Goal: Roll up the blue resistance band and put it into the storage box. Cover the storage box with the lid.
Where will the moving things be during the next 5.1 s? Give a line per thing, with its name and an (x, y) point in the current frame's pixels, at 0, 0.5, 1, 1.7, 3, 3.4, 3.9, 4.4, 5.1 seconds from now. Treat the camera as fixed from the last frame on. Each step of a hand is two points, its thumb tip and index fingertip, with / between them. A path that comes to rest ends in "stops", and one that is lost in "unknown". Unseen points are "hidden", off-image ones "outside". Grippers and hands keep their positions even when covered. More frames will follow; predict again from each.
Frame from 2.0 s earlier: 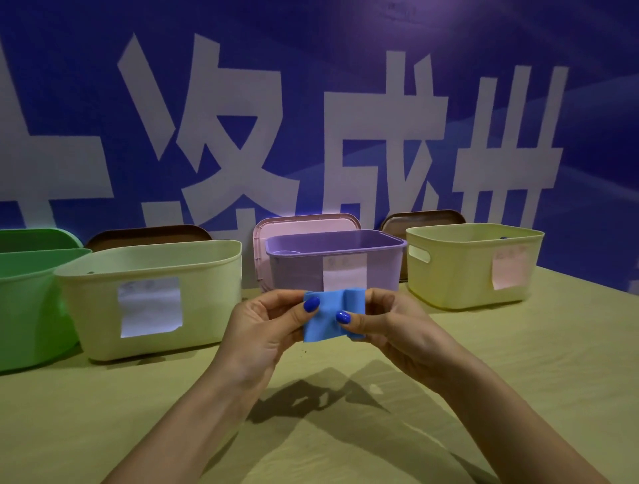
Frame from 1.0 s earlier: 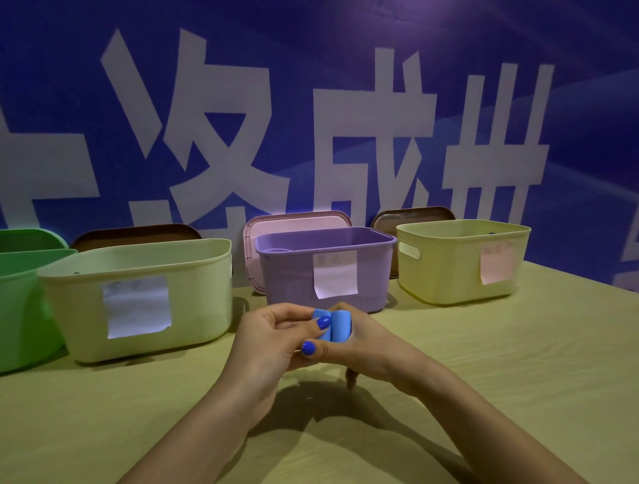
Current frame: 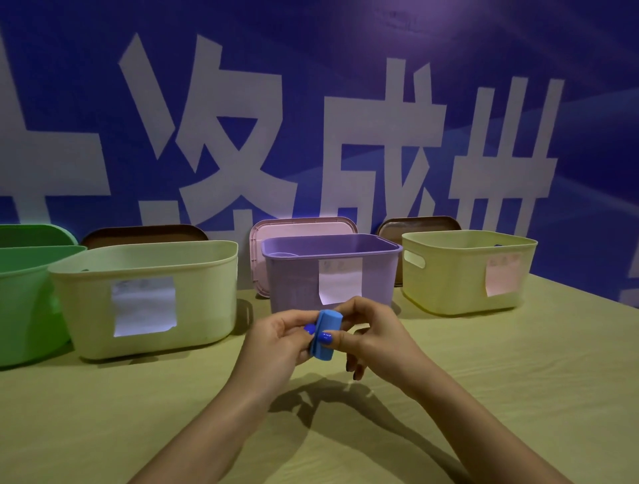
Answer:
blue resistance band: (326, 334) (329, 332) (326, 340) (330, 348) (321, 339) (324, 340) (223, 244) (177, 255) hidden
left hand: (309, 327)/(327, 312) (325, 350)/(336, 314) (320, 357)/(330, 334) (322, 354)/(345, 333) (315, 341)/(304, 314) (297, 332)/(292, 306) (19, 343)/(32, 318) (17, 340)/(34, 321) (38, 339)/(51, 302)
right hand: (318, 331)/(326, 320) (310, 331)/(332, 324) (318, 341)/(318, 330) (316, 334)/(322, 335) (315, 327)/(313, 304) (321, 331)/(318, 306) (224, 237)/(226, 216) (176, 240)/(180, 234) (142, 246)/(148, 263)

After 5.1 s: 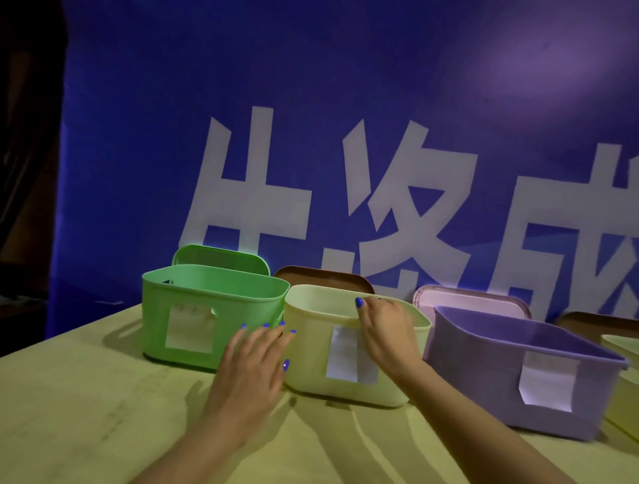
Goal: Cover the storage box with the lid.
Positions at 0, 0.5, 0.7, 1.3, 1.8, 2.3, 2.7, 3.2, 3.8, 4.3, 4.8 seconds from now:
green lid: (222, 259) (222, 259) (222, 259) (227, 261) (202, 264) (196, 263) (180, 270) (187, 283) stops
brown lid: (324, 279) (324, 279) (324, 279) (324, 279) (324, 279) (324, 279) (324, 279) (324, 279) (324, 279) (324, 279) (308, 277)
left hand: (281, 362)/(289, 331) (167, 300)/(137, 279) (176, 303)/(127, 288) (150, 297)/(146, 295) (122, 295)/(108, 290) (121, 294)/(103, 295) (121, 295)/(106, 295) (112, 295)/(94, 300) (101, 301)/(104, 301) stops
right hand: (362, 298)/(359, 313) (295, 246)/(293, 263) (290, 235)/(282, 250) (253, 258)/(259, 253) (224, 270)/(236, 271) (233, 264)/(214, 254) (231, 291)/(213, 271) (219, 270)/(233, 263) (137, 275)/(153, 264) (143, 260)/(158, 253) (315, 275)/(315, 263)

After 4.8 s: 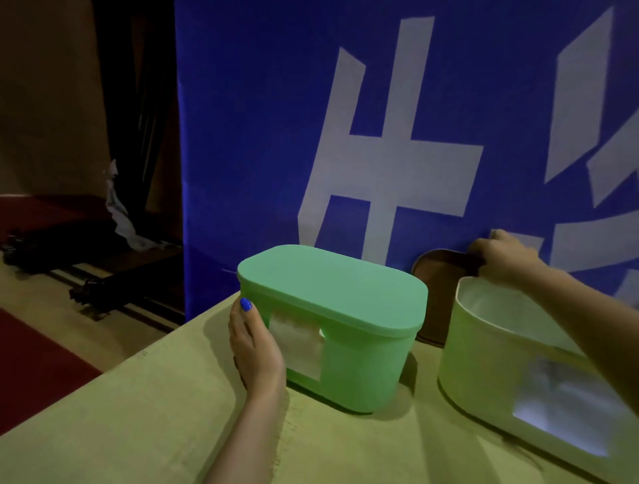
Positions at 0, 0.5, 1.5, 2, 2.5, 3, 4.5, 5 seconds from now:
brown lid: (464, 269) (548, 255) outside outside outside outside (572, 336) (560, 337)
left hand: (244, 303)/(236, 292) (239, 302)/(234, 294) (241, 302)/(243, 295) (542, 289)/(515, 244) (511, 288)/(481, 304) (507, 297)/(504, 309) (480, 311)/(466, 299) (481, 307)/(461, 296)
right hand: (474, 267)/(471, 249) (545, 247)/(557, 233) (538, 336)/(537, 302) (583, 379)/(563, 358) outside outside (593, 309)/(595, 305) (586, 307)/(577, 314)

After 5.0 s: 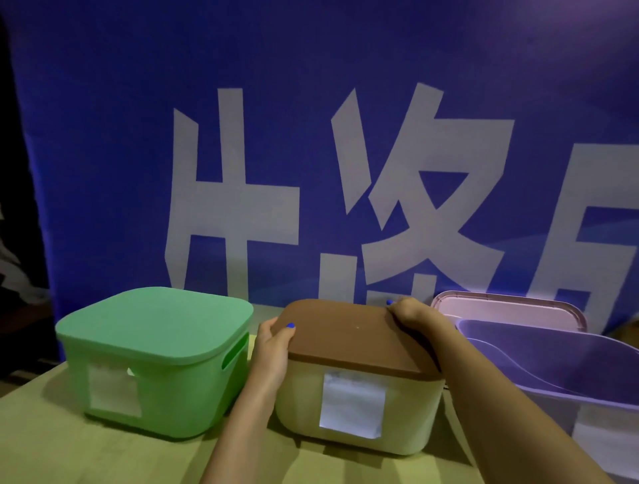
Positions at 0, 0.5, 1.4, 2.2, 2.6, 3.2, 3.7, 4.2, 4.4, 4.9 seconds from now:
brown lid: (359, 335) (359, 335) (341, 333) stops
pink lid: (509, 310) (509, 310) (509, 310) (513, 316) (580, 308) (624, 363) (598, 363) (601, 367) (596, 366) (595, 363)
left hand: (291, 323)/(285, 315) (291, 325)/(286, 318) (519, 345)/(507, 324) (493, 345)/(491, 325) (499, 336)/(468, 315) (503, 327)/(489, 314) (493, 350)/(488, 324) (477, 347)/(484, 328) (478, 349)/(492, 332) (584, 376)/(534, 343)
right hand: (389, 306)/(392, 313) (311, 309)/(310, 297) (599, 346)/(580, 321) (542, 310)/(542, 299) outside outside outside outside outside (615, 380)/(619, 359)

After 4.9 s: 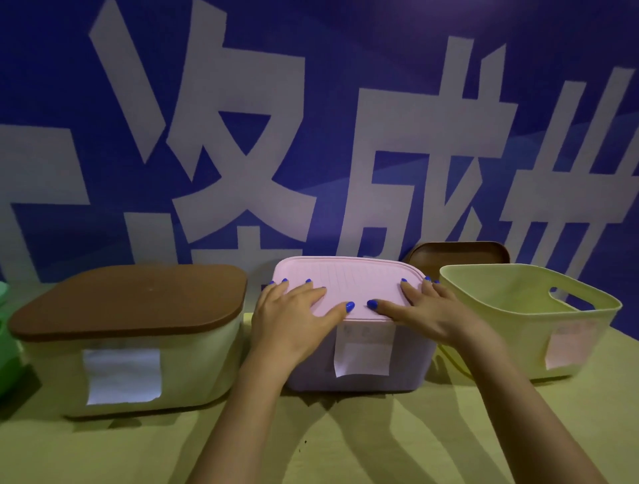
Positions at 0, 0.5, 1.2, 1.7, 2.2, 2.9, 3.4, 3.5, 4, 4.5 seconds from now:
brown lid: (456, 254) (456, 254) (456, 254) (456, 254) (456, 254) (456, 254) (469, 251) (471, 251) (469, 233) (548, 280)
left hand: (346, 299)/(324, 278) (326, 292)/(328, 278) (298, 295)/(290, 263) (299, 297)/(288, 272) (297, 299)/(283, 272) (287, 291)/(284, 265) (432, 250)/(439, 241) (446, 248)/(453, 238) (496, 253)/(519, 245) (514, 295)/(497, 266)
right hand: (368, 298)/(393, 280) (358, 268)/(386, 254) (353, 256)/(355, 259) (293, 259)/(306, 272) (271, 262)/(281, 275) (371, 254)/(378, 255) (429, 255)/(434, 229) (431, 255)/(434, 234) (482, 205)/(472, 191) (524, 303)/(515, 279)

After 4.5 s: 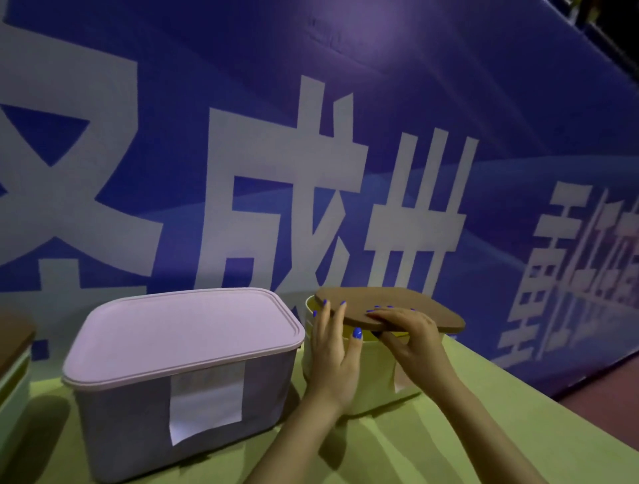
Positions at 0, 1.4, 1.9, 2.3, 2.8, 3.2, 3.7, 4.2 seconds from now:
brown lid: (387, 307) (381, 310) (378, 309) (370, 309) (367, 310) (365, 312) (363, 312) (367, 317)
left hand: (361, 325)/(349, 295) (372, 337)/(330, 296) (358, 323)/(316, 299) (353, 322)/(323, 300) (355, 323)/(320, 298) (354, 322)/(320, 298) (352, 322)/(320, 297) (349, 327)/(322, 306)
right hand: (375, 331)/(366, 308) (423, 318)/(439, 304) (420, 317)/(447, 310) (432, 314)/(434, 308) (395, 299)/(406, 294) (362, 291)/(366, 280) (359, 291)/(364, 286) (375, 279)/(379, 272)

